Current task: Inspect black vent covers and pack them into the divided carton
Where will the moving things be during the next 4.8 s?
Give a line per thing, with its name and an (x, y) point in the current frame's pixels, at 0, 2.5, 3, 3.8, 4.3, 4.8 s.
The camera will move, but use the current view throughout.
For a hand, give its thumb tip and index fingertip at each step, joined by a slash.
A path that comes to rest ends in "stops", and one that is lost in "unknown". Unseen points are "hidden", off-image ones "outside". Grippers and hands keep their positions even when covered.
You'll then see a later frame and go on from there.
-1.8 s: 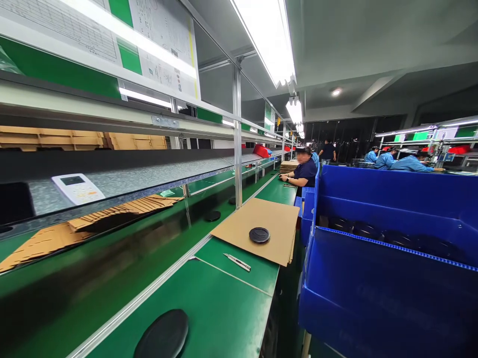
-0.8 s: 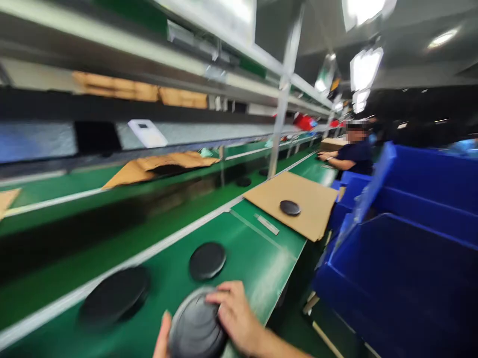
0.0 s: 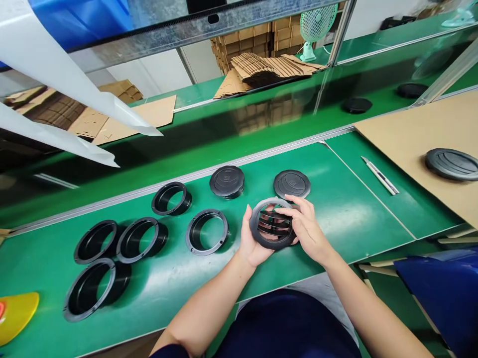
black louvered vent cover: (273, 223) (206, 231) stops
black louvered vent cover: (357, 104) (357, 104) (322, 147) (267, 213) (282, 232) (281, 234)
left hand: (250, 205)/(273, 205) (281, 233)/(289, 234) unknown
right hand: (295, 220)/(278, 212) (221, 169)/(219, 157) unknown

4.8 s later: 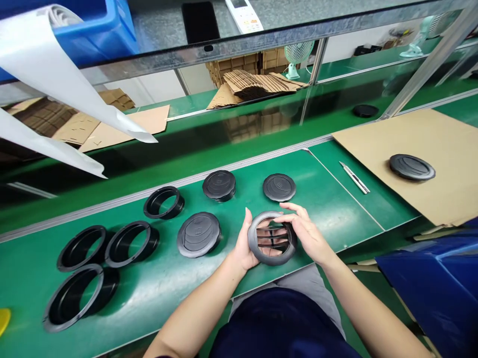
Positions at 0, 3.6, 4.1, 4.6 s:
black louvered vent cover: (273, 238) hidden hidden (165, 199)
black louvered vent cover: (412, 167) (381, 159) (371, 152) (319, 185)
right hand: (293, 222)/(275, 224) (411, 149)/(413, 158) (412, 149)/(415, 153) (351, 181)/(355, 182)

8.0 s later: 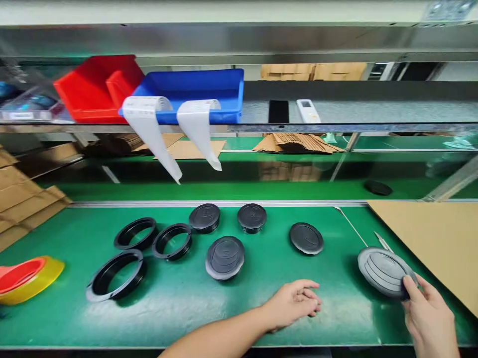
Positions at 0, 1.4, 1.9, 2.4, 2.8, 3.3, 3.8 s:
black louvered vent cover: (306, 238) (298, 265) (293, 267) (291, 266) (292, 266) (291, 265) (289, 262)
left hand: (317, 306)/(316, 287) (276, 247)/(299, 257) (272, 247)/(297, 253) (268, 245)/(295, 251) (267, 245)/(299, 256) (268, 245)/(294, 252) (265, 243)/(293, 249)

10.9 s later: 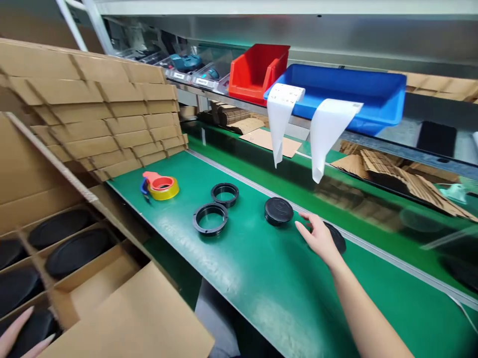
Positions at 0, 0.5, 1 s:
black louvered vent cover: (333, 238) (268, 291) outside

